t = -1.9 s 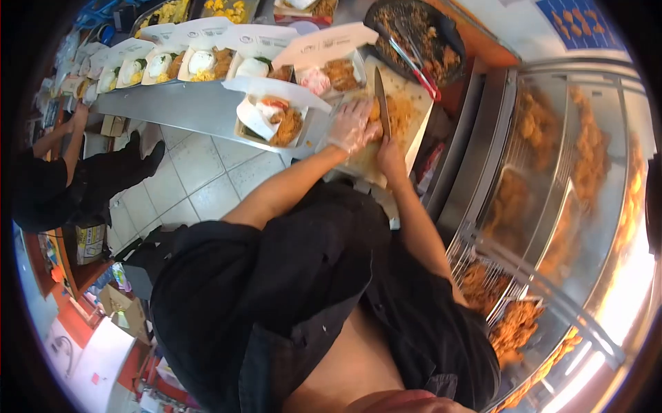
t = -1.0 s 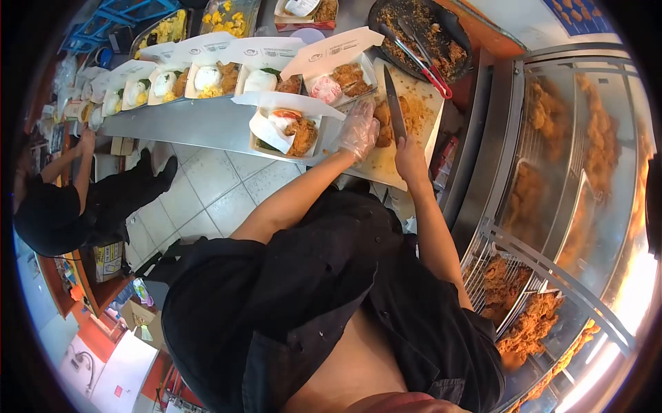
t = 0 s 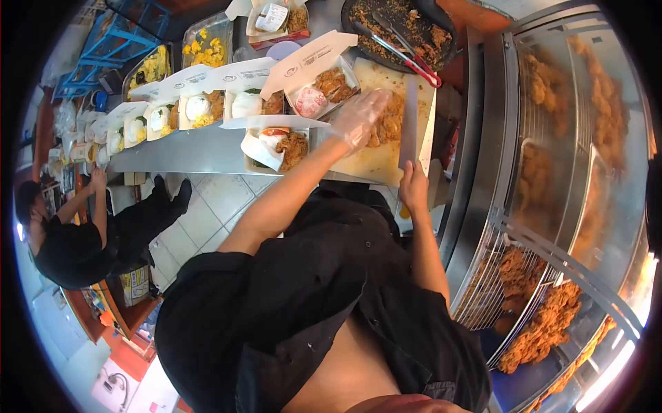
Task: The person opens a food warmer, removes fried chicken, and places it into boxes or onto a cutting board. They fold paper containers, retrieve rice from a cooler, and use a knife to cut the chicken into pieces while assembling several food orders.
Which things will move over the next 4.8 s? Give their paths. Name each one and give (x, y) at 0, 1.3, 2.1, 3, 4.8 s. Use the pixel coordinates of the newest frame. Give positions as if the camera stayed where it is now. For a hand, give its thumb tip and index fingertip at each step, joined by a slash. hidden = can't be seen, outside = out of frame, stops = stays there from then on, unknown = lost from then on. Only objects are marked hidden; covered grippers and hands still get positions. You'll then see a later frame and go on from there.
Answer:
yellow-handled knife: (409, 134) (411, 171) (405, 216) (404, 232) hidden
fried chicken fillet: (383, 112) (126, 127) (141, 128) stops
fried chicken fillet: (391, 126) (391, 126) (397, 131) (196, 82) hidden
left hand: (369, 123)/(386, 96) (132, 122)/(133, 111) (381, 143)/(408, 138) (195, 104)/(186, 83) (588, 362)/(590, 364)
right hand: (409, 163)/(408, 168) (403, 185)/(398, 192) (390, 238)/(386, 244) (393, 237)/(390, 238) (361, 325)/(355, 324)

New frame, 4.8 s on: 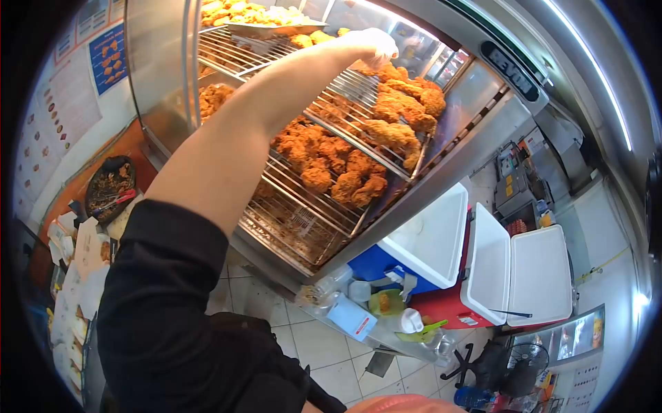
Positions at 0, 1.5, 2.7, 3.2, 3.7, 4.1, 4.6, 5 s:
yellow-handled knife: hidden hidden (282, 292) (216, 262) (199, 250) (188, 230) (135, 246) (130, 246)
fried chicken fillet: hidden hidden (209, 183) (146, 248) (133, 244) (138, 241) (145, 262) (144, 263)
fried chicken fillet: hidden hidden (210, 172) (140, 233) (132, 221) stops
left hand: (377, 58)/(389, 55) (279, 88)/(284, 98) (188, 172)/(204, 175) (139, 236)/(141, 240) (130, 217)/(127, 221) (138, 242)/(131, 239) (139, 268)/(131, 263) (138, 268)/(135, 267)
right hand: (322, 357)/(320, 363) (310, 323)/(308, 328) (298, 321)/(304, 320) (228, 283)/(236, 284) (208, 266)/(216, 267) (199, 243)/(206, 247) (148, 252)/(153, 248) (146, 256)/(152, 255)

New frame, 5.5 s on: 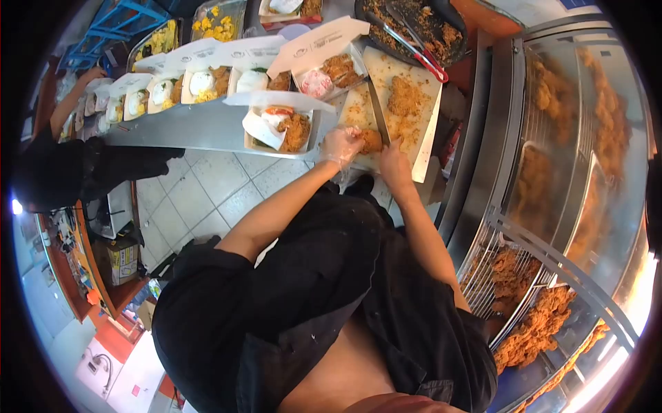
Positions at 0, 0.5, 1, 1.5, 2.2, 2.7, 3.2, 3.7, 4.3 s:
yellow-handled knife: (380, 118) (381, 120) (378, 111) (373, 113) (429, 180) (452, 149) (425, 164) (390, 183) (402, 185)
fried chicken fillet: (369, 140) (374, 140) (372, 139) (388, 133) (400, 126) (243, 64) (91, 106) hidden hidden
left hand: (361, 141)/(358, 133) (365, 141)/(363, 132) (362, 138)/(361, 134) (361, 135)/(360, 131) (402, 144)/(403, 126) (237, 72)/(231, 59) (91, 100)/(89, 101) (98, 97)/(95, 97) (362, 116)/(372, 88)
right hand: (386, 146)/(392, 148) (384, 153)/(390, 154) (375, 142)/(381, 147) (370, 146)/(375, 150) (419, 204)/(416, 207) (431, 166)/(428, 171) (371, 169)/(381, 169) (360, 193)/(363, 194) (384, 206)/(396, 205)

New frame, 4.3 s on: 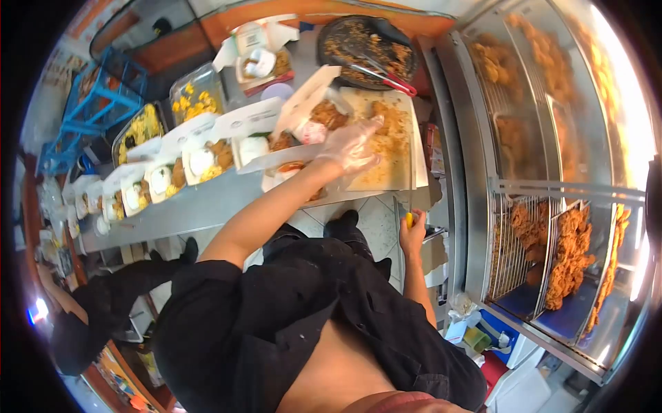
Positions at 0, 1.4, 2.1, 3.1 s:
yellow-handled knife: (411, 194) hidden (387, 131) (387, 131)
sliding glass warmer door: (538, 114) (586, 162) (565, 248) (565, 248)
left hand: (375, 146)/(374, 121) (609, 290)/(614, 283) (438, 197)/(417, 178) (359, 144)/(362, 129)
right hand: (406, 217)/(415, 211) (552, 201)/(551, 198) (432, 235)/(437, 229) (396, 152)/(395, 153)

